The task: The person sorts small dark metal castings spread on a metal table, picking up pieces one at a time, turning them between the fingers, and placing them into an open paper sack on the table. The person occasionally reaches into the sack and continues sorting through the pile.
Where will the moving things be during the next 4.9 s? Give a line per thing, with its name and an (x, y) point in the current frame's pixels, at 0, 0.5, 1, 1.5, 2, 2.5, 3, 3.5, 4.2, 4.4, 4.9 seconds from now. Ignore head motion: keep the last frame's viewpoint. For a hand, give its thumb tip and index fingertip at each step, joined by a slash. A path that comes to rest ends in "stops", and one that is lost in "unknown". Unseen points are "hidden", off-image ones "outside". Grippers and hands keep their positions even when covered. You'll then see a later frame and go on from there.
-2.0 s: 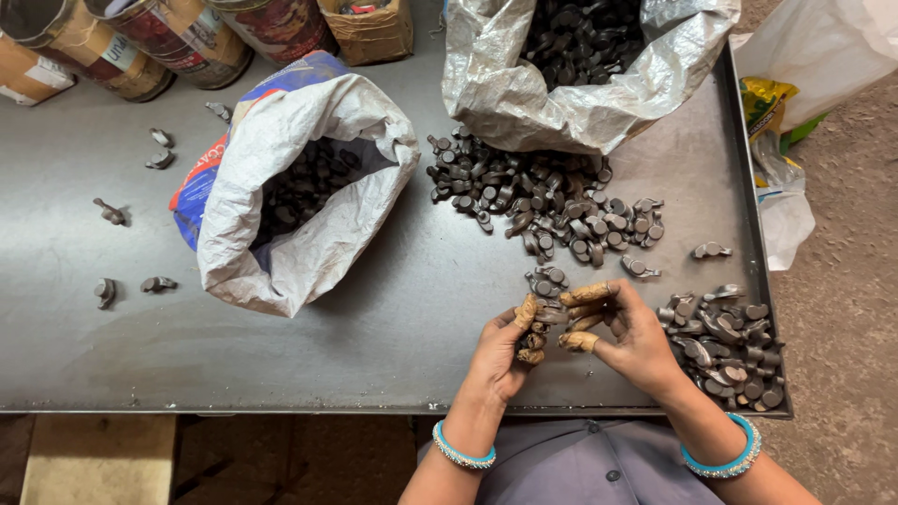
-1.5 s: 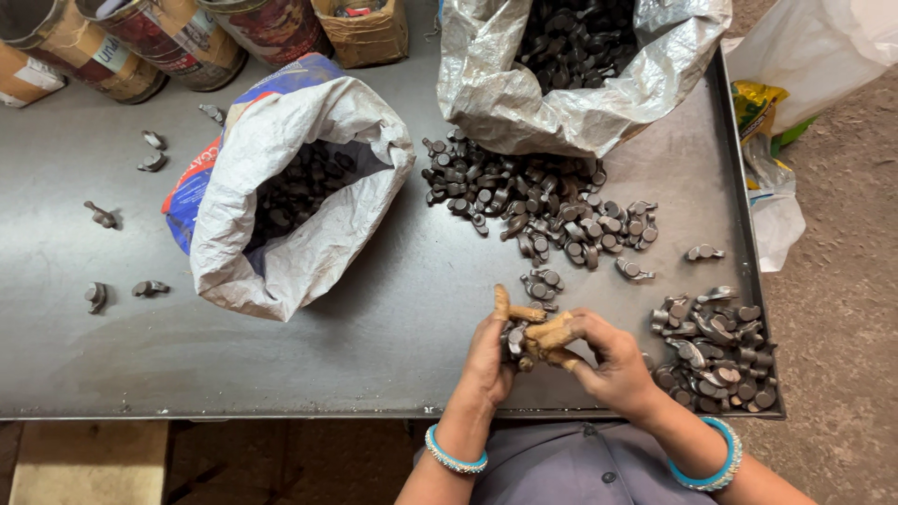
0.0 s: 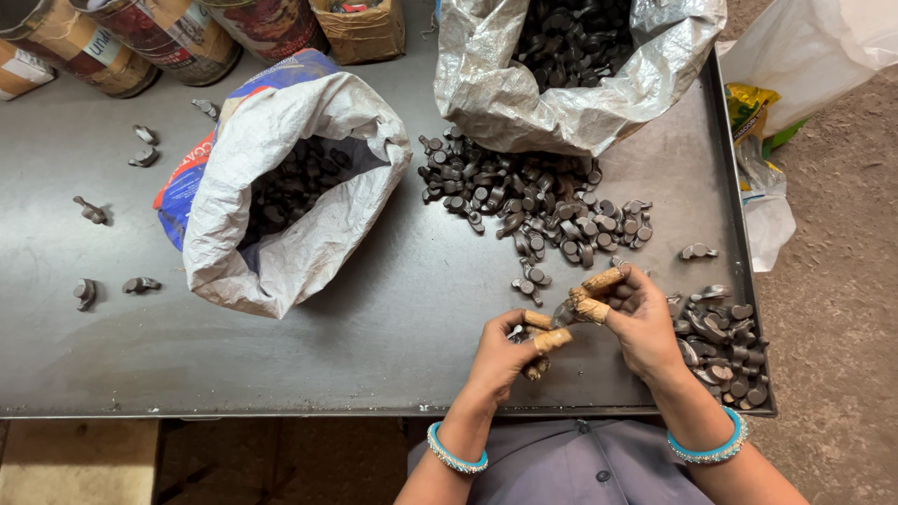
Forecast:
handful of dark metal castings: (522, 338) (524, 343) (503, 336) (441, 312) (509, 331) (463, 329) (432, 328) (468, 338) (507, 349) (493, 343) (472, 343)
small dark metal casting: (526, 289) (526, 289) (526, 289) (516, 292) (546, 308) (502, 304) hidden hidden hidden hidden hidden
small dark metal casting: (536, 275) (536, 275) (536, 275) (536, 275) (536, 275) (536, 275) (529, 281) (581, 299) hidden hidden hidden
left hand: (559, 338)/(552, 328) (550, 330)/(555, 333) (522, 314)/(522, 322) (458, 279)/(461, 271) (543, 323)/(530, 317) (487, 312)/(482, 312) (423, 286)/(438, 276) (464, 291)/(488, 293) (499, 307)/(528, 317) (486, 302)/(512, 316) (467, 306)/(484, 307)
right hand: (587, 302)/(594, 279) (589, 308)/(592, 289) (566, 311)/(565, 293) (533, 299)/(515, 279) (566, 302)/(567, 281) (556, 314)/(558, 290) (533, 287)/(538, 264) (595, 299)/(558, 287) (564, 260)/(575, 230) (564, 249)/(568, 220) (563, 319)/(540, 287)

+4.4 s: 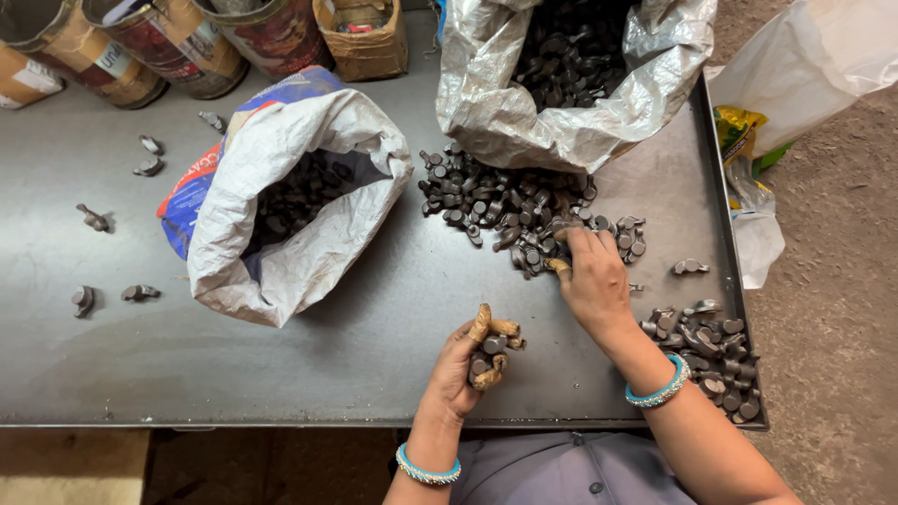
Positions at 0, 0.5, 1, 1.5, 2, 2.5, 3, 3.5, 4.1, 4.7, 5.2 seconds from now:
handful of dark metal castings: (487, 355) (467, 355) (465, 351) (478, 360) (506, 364) (509, 367) (507, 376) (551, 202) hidden hidden hidden
small dark metal casting: hidden hidden hidden (540, 310) (545, 327) (548, 332) hidden hidden hidden hidden hidden
small dark metal casting: hidden hidden hidden hidden hidden hidden hidden hidden (577, 306) (574, 316) (488, 337)
left hand: (481, 315)/(506, 329) (462, 319)/(479, 320) (460, 317)/(474, 316) (487, 322)/(499, 330) (526, 344)/(530, 340) (516, 326)/(531, 334) (506, 328)/(527, 347) (523, 140)/(575, 168) (529, 298)/(505, 254) (522, 325)/(505, 299) (481, 299)/(494, 312)
right hand: (557, 263)/(561, 236) (556, 332)/(533, 300) (543, 334)/(506, 314) (566, 302)/(558, 285) (571, 318)/(559, 301) (572, 321)/(553, 312) (533, 373)/(537, 348) (579, 325)/(557, 291) (594, 306)/(575, 291) (593, 314)/(569, 302) (537, 334)/(554, 295)

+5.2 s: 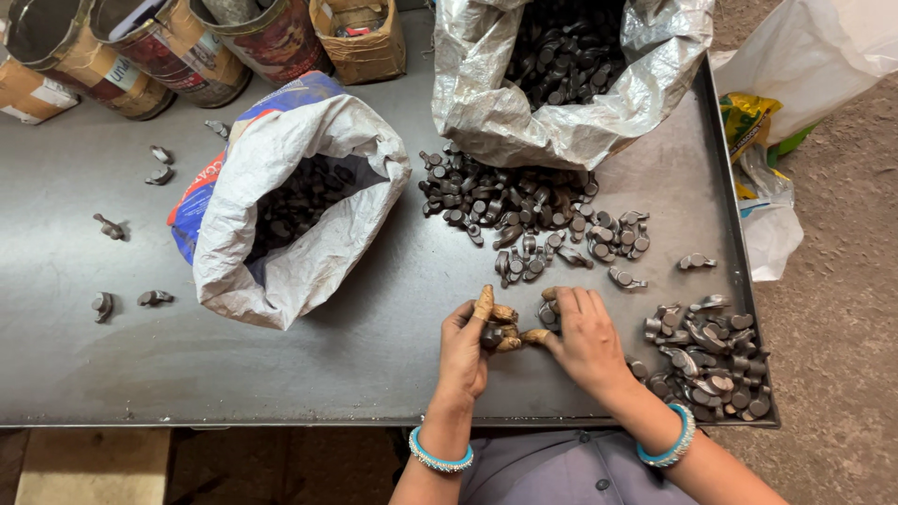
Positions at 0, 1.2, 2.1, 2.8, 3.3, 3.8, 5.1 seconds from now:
handful of dark metal castings: hidden (527, 350) (439, 314) (517, 351) (441, 312) (493, 312) (518, 349)
small dark metal casting: (549, 316) (576, 317) hidden hidden hidden hidden hidden
small dark metal casting: hidden hidden (568, 271) (558, 316) hidden hidden hidden
left hand: (483, 298)/(497, 310) (532, 317)/(535, 313) (442, 283)/(439, 265) (538, 323)/(544, 334) (454, 274)/(441, 247) (521, 287)/(503, 248) (520, 304)/(538, 306)
right hand: (540, 332)/(556, 293) (589, 312)/(574, 295) (573, 275)/(573, 250) (571, 317)/(570, 288) (527, 286)/(541, 246) (571, 331)/(575, 298) (584, 319)/(567, 314)

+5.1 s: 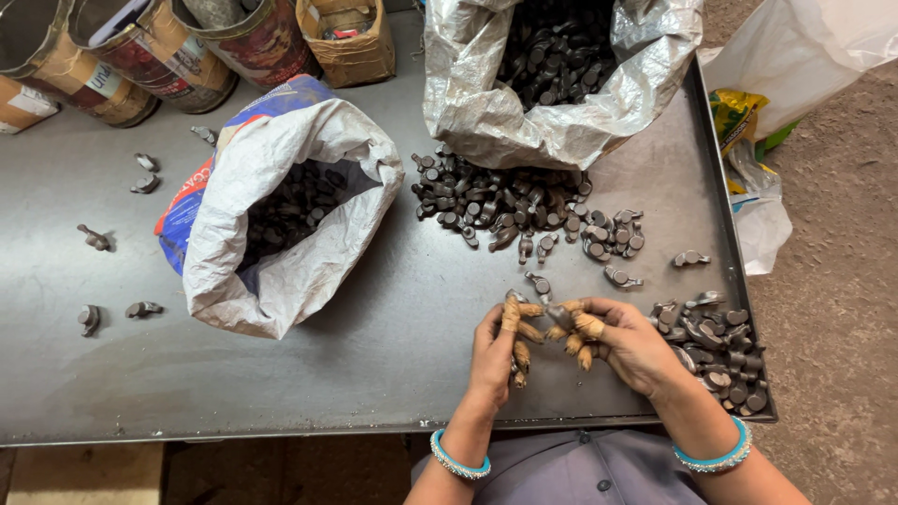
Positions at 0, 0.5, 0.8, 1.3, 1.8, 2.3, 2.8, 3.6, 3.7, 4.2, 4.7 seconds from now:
handful of dark metal castings: (514, 351) (473, 346) (482, 340) (514, 345) (470, 332) (501, 334) (425, 323) (466, 336) (465, 336) (477, 342) (520, 347)
small dark metal casting: hidden hidden hidden (530, 286) (524, 285) (541, 305) (424, 260) hidden hidden hidden hidden
left hand: (515, 306)/(532, 308) (483, 305)/(497, 311) (491, 307)/(499, 301) (510, 299)/(531, 302) (498, 316)/(497, 317) (538, 329)/(523, 328) (422, 286)/(428, 284) (474, 306)/(482, 297) (475, 307)/(485, 299) (491, 313)/(500, 311) (541, 331)/(546, 338)
right hand: (579, 319)/(561, 315) (552, 297)/(551, 261) (564, 290)/(562, 269) (571, 310)/(556, 296) (525, 289)/(525, 274) (560, 300)/(558, 283) (572, 263)/(554, 233) (578, 313)/(573, 290) (588, 309)/(579, 295) (573, 332)/(583, 292) (572, 338)/(572, 300)

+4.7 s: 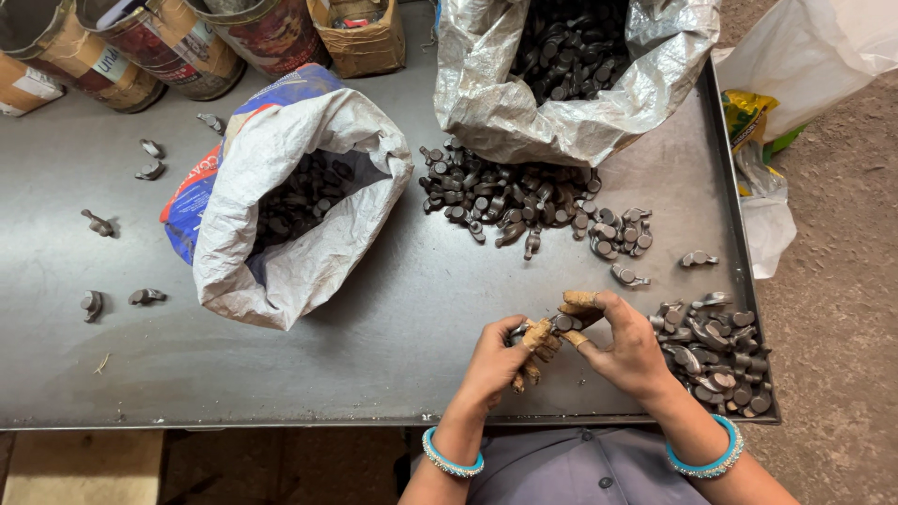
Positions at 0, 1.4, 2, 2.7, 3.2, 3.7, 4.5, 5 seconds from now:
pile of dark metal castings: (511, 194) (499, 191) (521, 213) (528, 229) stops
small dark metal casting: hidden hidden hidden (579, 321) (575, 343) (330, 266) hidden hidden
small dark metal casting: hidden hidden hidden hidden hidden (592, 323) (583, 337) (520, 314)
left hand: (543, 329)/(548, 337) (495, 225)/(416, 131) (507, 271)/(459, 195) (536, 322)/(535, 293) (558, 334)/(556, 318) (333, 279)/(320, 276) (559, 331)/(557, 315) (495, 310)/(490, 300)
right hand: (574, 337)/(575, 299) (568, 207)/(540, 182) (568, 295)/(552, 270) (600, 322)/(577, 313) (591, 340)/(587, 313) (611, 342)/(604, 303) (606, 334)/(584, 322) (596, 336)/(599, 305)

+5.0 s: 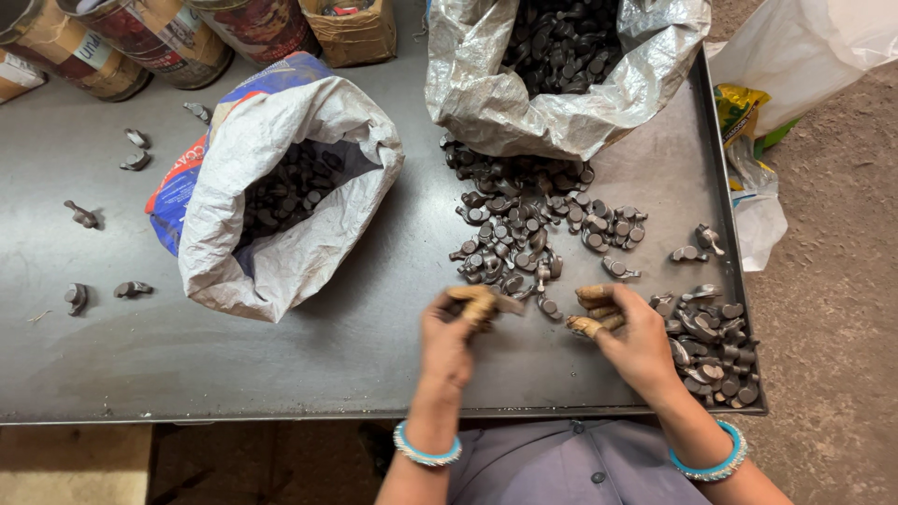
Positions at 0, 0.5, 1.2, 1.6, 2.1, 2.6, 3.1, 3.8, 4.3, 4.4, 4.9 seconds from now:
small dark metal casting: hidden hidden hidden hidden hidden hidden hidden hidden (554, 328) (562, 317) (587, 315)
left hand: (484, 301)/(478, 291) (454, 287)/(438, 263) (537, 324)/(535, 309) (431, 295)/(431, 283) (475, 305)/(456, 289) (499, 312)/(489, 290) (550, 337)/(546, 329) (455, 289)/(456, 276) (497, 311)/(489, 292) (508, 315)/(501, 299) (519, 320)/(520, 313)
right hand: (582, 326)/(586, 296) (572, 316)/(571, 291) (573, 322)/(557, 320) (518, 322)/(515, 294) (571, 341)/(562, 305) (579, 325)/(578, 304) (591, 324)/(592, 303) (552, 331)/(544, 303) (555, 339)/(559, 314) (574, 322)/(572, 306) (597, 306)/(574, 306)

